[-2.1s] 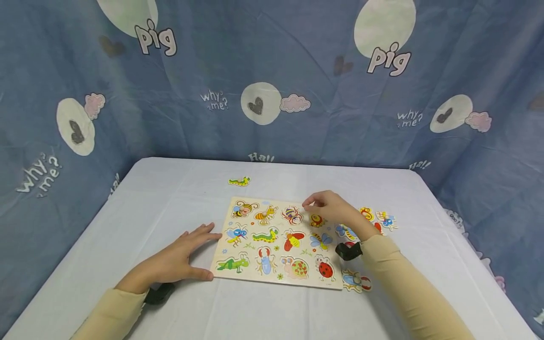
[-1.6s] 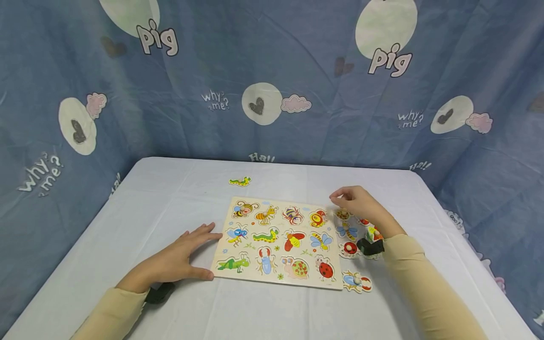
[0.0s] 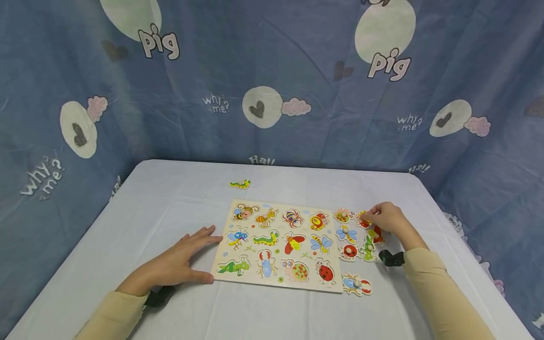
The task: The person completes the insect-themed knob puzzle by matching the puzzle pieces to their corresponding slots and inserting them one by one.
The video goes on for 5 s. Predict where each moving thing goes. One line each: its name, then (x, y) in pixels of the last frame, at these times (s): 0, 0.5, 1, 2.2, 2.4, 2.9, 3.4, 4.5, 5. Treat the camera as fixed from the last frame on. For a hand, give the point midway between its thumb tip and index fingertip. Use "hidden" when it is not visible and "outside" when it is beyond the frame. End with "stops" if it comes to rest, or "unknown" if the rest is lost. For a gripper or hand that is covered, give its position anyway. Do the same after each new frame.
red and yellow bug puzzle piece: (364, 220) (363, 219) (362, 209) (359, 203) (358, 203) (359, 202) (359, 201) (349, 205) (340, 208)
right hand: (356, 219) (356, 220) (354, 213) (355, 208) (355, 207) (354, 203) (353, 204) (343, 204) (333, 209)

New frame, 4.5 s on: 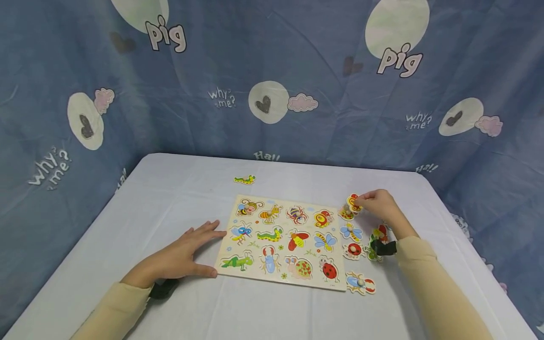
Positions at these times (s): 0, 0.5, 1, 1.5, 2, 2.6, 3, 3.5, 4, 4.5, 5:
red and yellow bug puzzle piece: (354, 203) (345, 207) (335, 210) (325, 216) stops
right hand: (348, 202) (337, 207) (327, 211) (320, 217) (317, 218) (316, 219) (316, 219) (318, 215) (340, 207) (364, 214) (377, 217)

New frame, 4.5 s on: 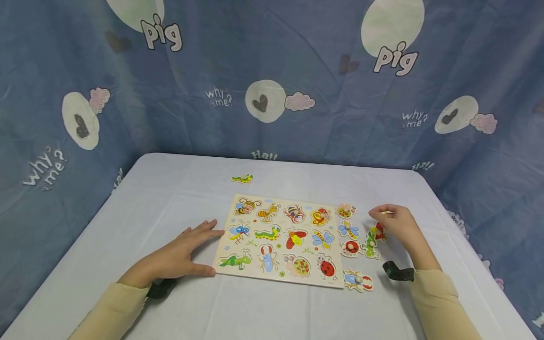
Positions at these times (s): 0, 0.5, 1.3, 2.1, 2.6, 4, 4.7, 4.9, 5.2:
right hand: (361, 212) (374, 215) (380, 219) (384, 221) (391, 222) (387, 222) stops

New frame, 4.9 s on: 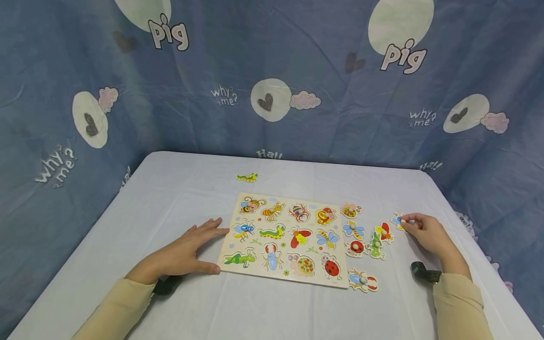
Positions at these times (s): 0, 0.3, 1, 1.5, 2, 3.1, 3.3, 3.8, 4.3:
blue fly puzzle piece: (399, 222) (398, 220) (368, 207) (347, 206) (326, 206) (271, 216) (264, 218) (245, 227) (242, 229)
right hand: (391, 222) (390, 221) (360, 208) (339, 205) (317, 206) (263, 215) (256, 217) (240, 222) (234, 226)

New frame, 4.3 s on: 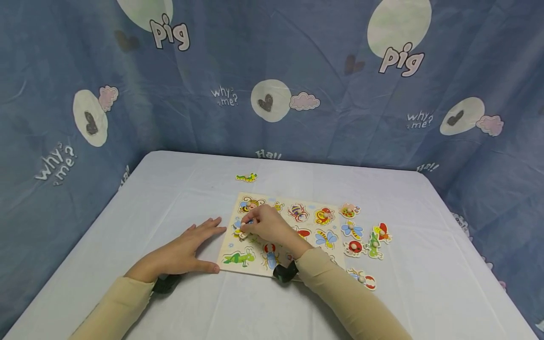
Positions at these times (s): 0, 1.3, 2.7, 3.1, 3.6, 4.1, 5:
right hand: (233, 226) (232, 231) (265, 214) (279, 208) (275, 196) (260, 183) (236, 179)

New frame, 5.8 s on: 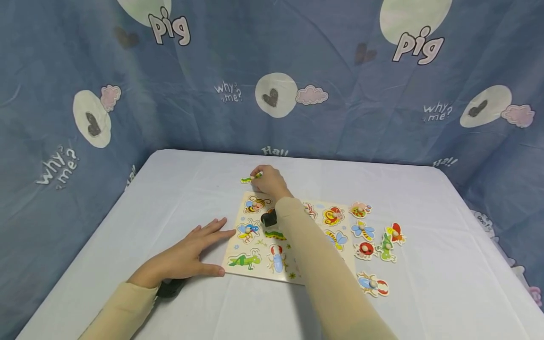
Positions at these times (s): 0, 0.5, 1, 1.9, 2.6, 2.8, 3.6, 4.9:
green caterpillar puzzle piece: (251, 178) (250, 179) (248, 180) (258, 178) (264, 188) (266, 190) (270, 205) (271, 233)
right hand: (244, 179) (244, 179) (245, 178) (253, 177) (260, 186) (262, 189) (268, 205) (269, 232)

